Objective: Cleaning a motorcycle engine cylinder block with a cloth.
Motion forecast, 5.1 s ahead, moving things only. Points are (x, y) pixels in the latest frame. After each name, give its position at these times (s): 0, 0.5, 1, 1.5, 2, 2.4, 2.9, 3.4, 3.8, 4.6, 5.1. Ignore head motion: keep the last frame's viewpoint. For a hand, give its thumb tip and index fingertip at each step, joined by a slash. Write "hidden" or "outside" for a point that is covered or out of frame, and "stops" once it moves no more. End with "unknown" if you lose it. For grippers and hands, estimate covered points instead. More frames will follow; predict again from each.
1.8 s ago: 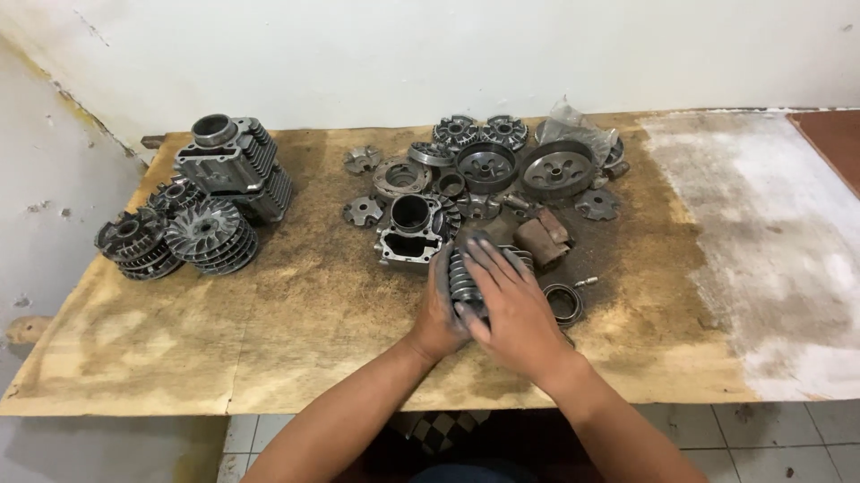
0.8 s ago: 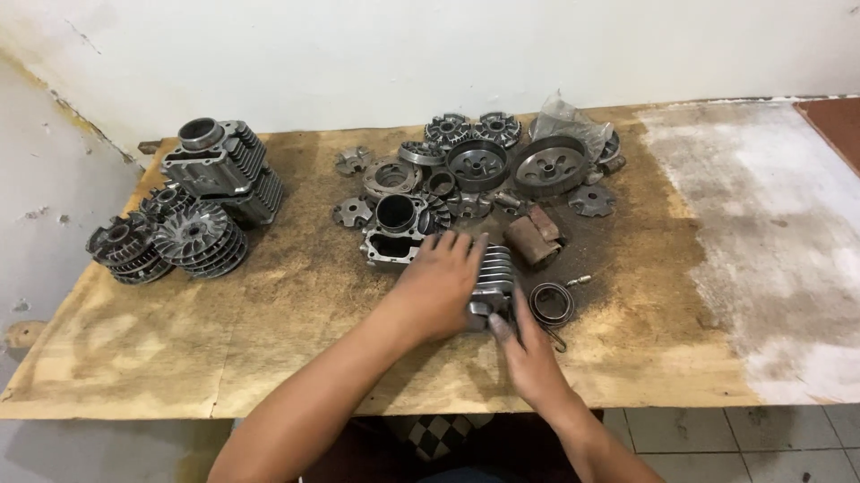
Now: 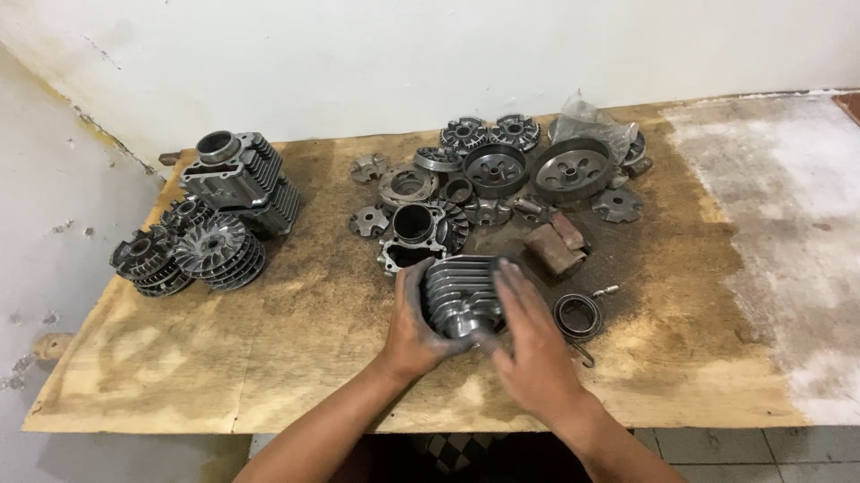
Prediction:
small dark grey cleaning cloth: (503, 268) (491, 272) (474, 283) (448, 269) (439, 273) (496, 275) (497, 272) (500, 274) (498, 275) (525, 289) (524, 287)
left hand: (482, 336)/(432, 260) (481, 346)/(431, 268) (478, 362)/(435, 273) (484, 353)/(435, 268) (460, 322)/(436, 269) (482, 350)/(437, 274) stops
right hand: (476, 331)/(497, 270) (470, 342)/(485, 278) (453, 351)/(467, 287) (438, 345)/(443, 279) (431, 349)/(433, 279) (503, 349)/(489, 286) (485, 348)/(484, 282) (490, 327)/(496, 265) (491, 320)/(497, 256) (515, 330)/(524, 270) (507, 328)/(523, 265)

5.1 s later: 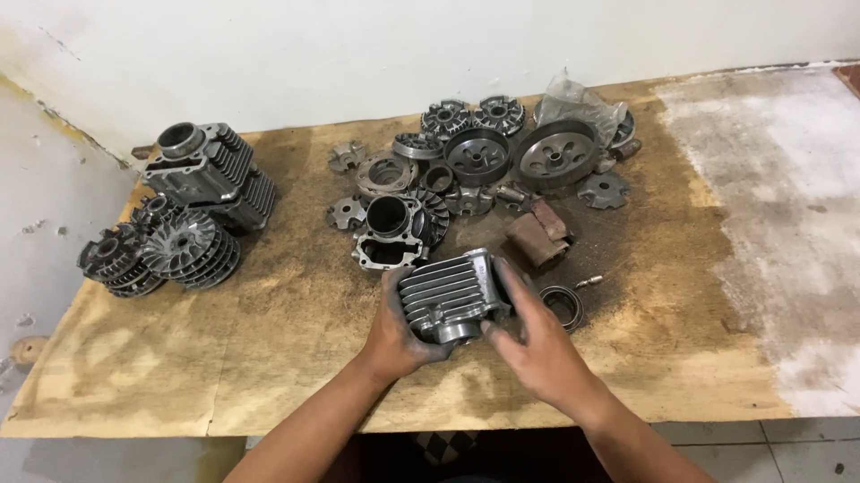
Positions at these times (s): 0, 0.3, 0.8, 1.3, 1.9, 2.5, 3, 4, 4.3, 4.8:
finned engine cylinder block: (450, 297) (447, 296) (449, 300) (442, 301) (444, 298) (446, 298) (472, 292) (450, 303) (449, 298) (444, 304)
small dark grey cleaning cloth: (501, 283) (504, 303) (502, 311) (470, 251) (472, 262) (472, 272) (495, 282) (435, 294) (413, 276) (421, 288)
left hand: (456, 347)/(415, 267) (457, 346)/(419, 269) (455, 348)/(414, 271) (452, 342)/(414, 267) (454, 345)/(416, 268) (451, 348)/(420, 261) (466, 339)/(465, 240) (454, 362)/(421, 258) (458, 361)/(418, 265) (466, 350)/(414, 270)
right hand: (484, 327)/(501, 259) (492, 357)/(500, 282) (473, 371)/(499, 289) (432, 313)/(464, 245) (443, 337)/(468, 261) (442, 339)/(469, 266) (474, 304)/(488, 253) (420, 361)/(434, 284) (396, 334)/(423, 266) (413, 342)/(421, 275)

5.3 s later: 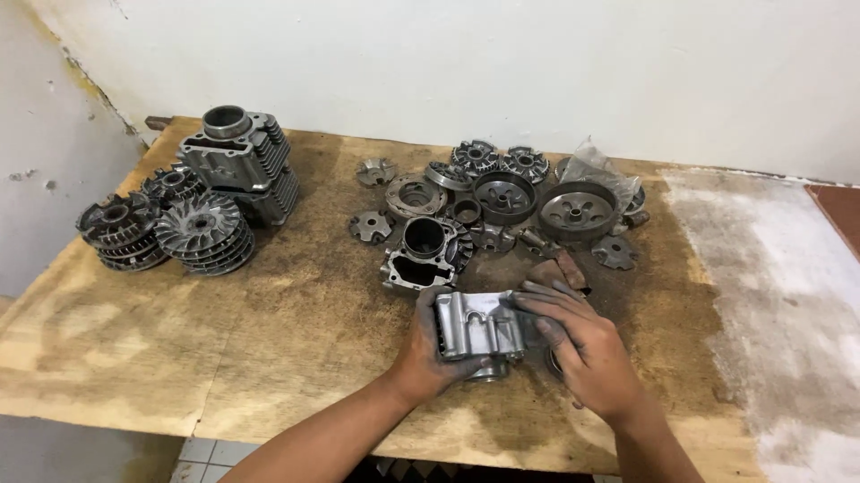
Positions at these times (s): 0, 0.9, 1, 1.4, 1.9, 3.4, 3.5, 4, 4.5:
small dark grey cleaning cloth: (525, 315) (471, 304) (469, 301) (479, 304) (485, 306) (488, 316) (483, 306) (538, 318) (543, 330)
right hand: (539, 323)/(517, 303) (478, 350)/(464, 285) (472, 352)/(464, 286) (489, 355)/(472, 294) (489, 357)/(479, 305) (464, 397)/(485, 315) (454, 383)/(476, 300) (495, 381)/(531, 311) (534, 359)/(536, 313)

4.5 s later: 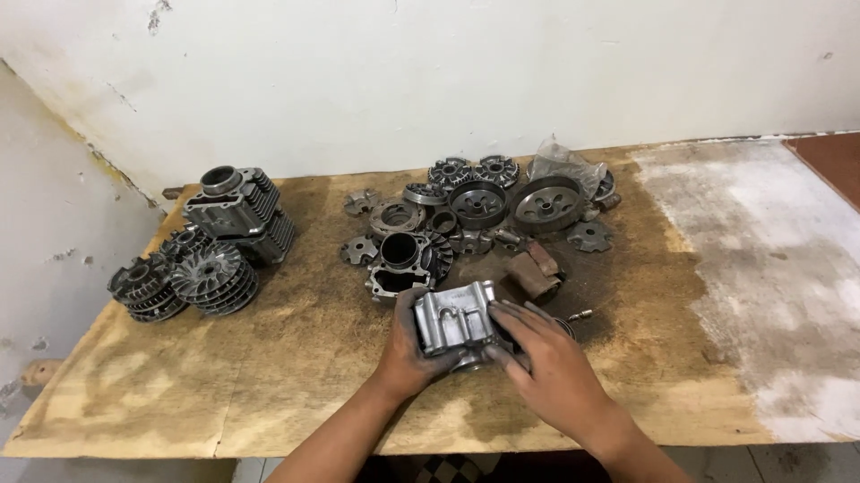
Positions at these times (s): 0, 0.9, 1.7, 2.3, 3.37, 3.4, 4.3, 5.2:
finned engine cylinder block: (457, 322) (480, 318) (454, 326) (433, 335) (433, 342) (434, 342) (461, 379) (461, 386)
small dark grey cleaning cloth: (500, 322) hidden (472, 314) (439, 305) (440, 317) (433, 316) (498, 342) (477, 331)
left hand: (463, 354)/(428, 291) (487, 348)/(472, 286) (457, 353)/(424, 289) (442, 366)/(404, 301) (441, 370)/(407, 308) (442, 370)/(407, 309) (461, 440)/(458, 382) (450, 418)/(462, 396)
right hand: (494, 350)/(491, 307) (493, 322)/(500, 278) (443, 372)/(468, 299) (408, 381)/(433, 300) (426, 402)/(437, 304) (408, 412)/(425, 309) (496, 370)/(489, 342) (475, 355)/(471, 331)

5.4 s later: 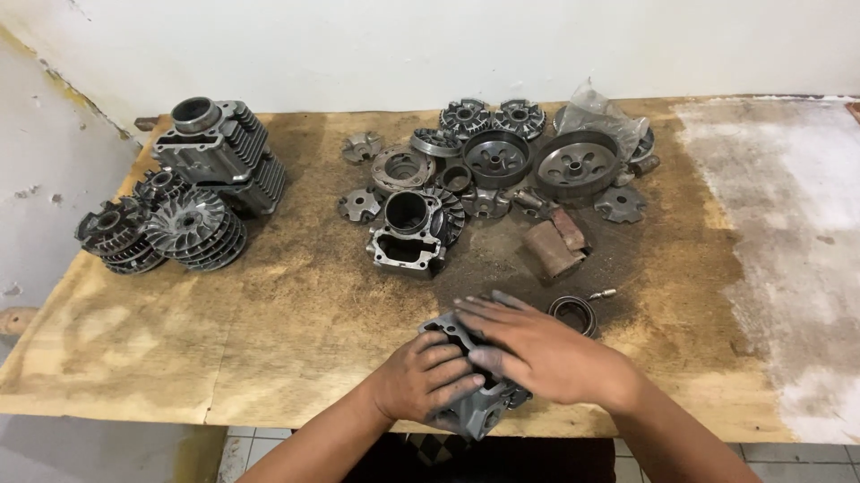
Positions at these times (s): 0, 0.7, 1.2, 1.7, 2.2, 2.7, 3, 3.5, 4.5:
finned engine cylinder block: (476, 372) (477, 369) (478, 338) (457, 301) (439, 291) (437, 290) (434, 293) stops
small dark grey cleaning cloth: (468, 315) (467, 324) (517, 323) (514, 305) (485, 287) (474, 297) (486, 304) (482, 296) (462, 298)
left hand: (468, 420)/(480, 378) (472, 427)/(482, 378) (481, 369)/(452, 308) (464, 328)/(422, 274) (451, 316)/(420, 300) (438, 314)/(412, 304) (435, 316)/(410, 296) (436, 323)/(408, 300) (430, 329)/(400, 295)
right hand: (478, 352)/(458, 316) (489, 372)/(462, 328) (496, 378)/(515, 318) (465, 362)/(517, 299) (446, 346)/(475, 283) (438, 368)/(462, 299) (448, 355)/(489, 294) (449, 348)/(480, 287) (435, 368)/(455, 302)

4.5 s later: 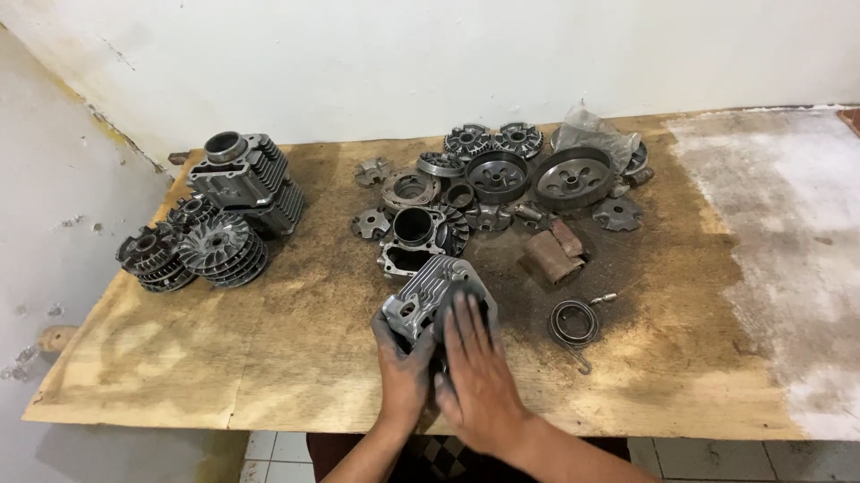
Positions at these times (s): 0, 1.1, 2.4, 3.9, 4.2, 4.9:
finned engine cylinder block: (433, 305) (434, 305) (436, 307) (449, 314) stops
small dark grey cleaning cloth: (460, 302) (482, 307) (484, 317) (486, 335) (489, 335) (490, 343)
left hand: (432, 333)/(404, 303) (438, 332)/(408, 306) (443, 341)/(406, 310) (452, 341)/(412, 298) (456, 332)/(419, 290) (456, 342)/(418, 292)
right hand: (436, 367)/(454, 306) (457, 378)/(475, 314) (454, 399)/(471, 336) (503, 389)/(485, 349) (499, 405)/(476, 342) (498, 405)/(478, 342)

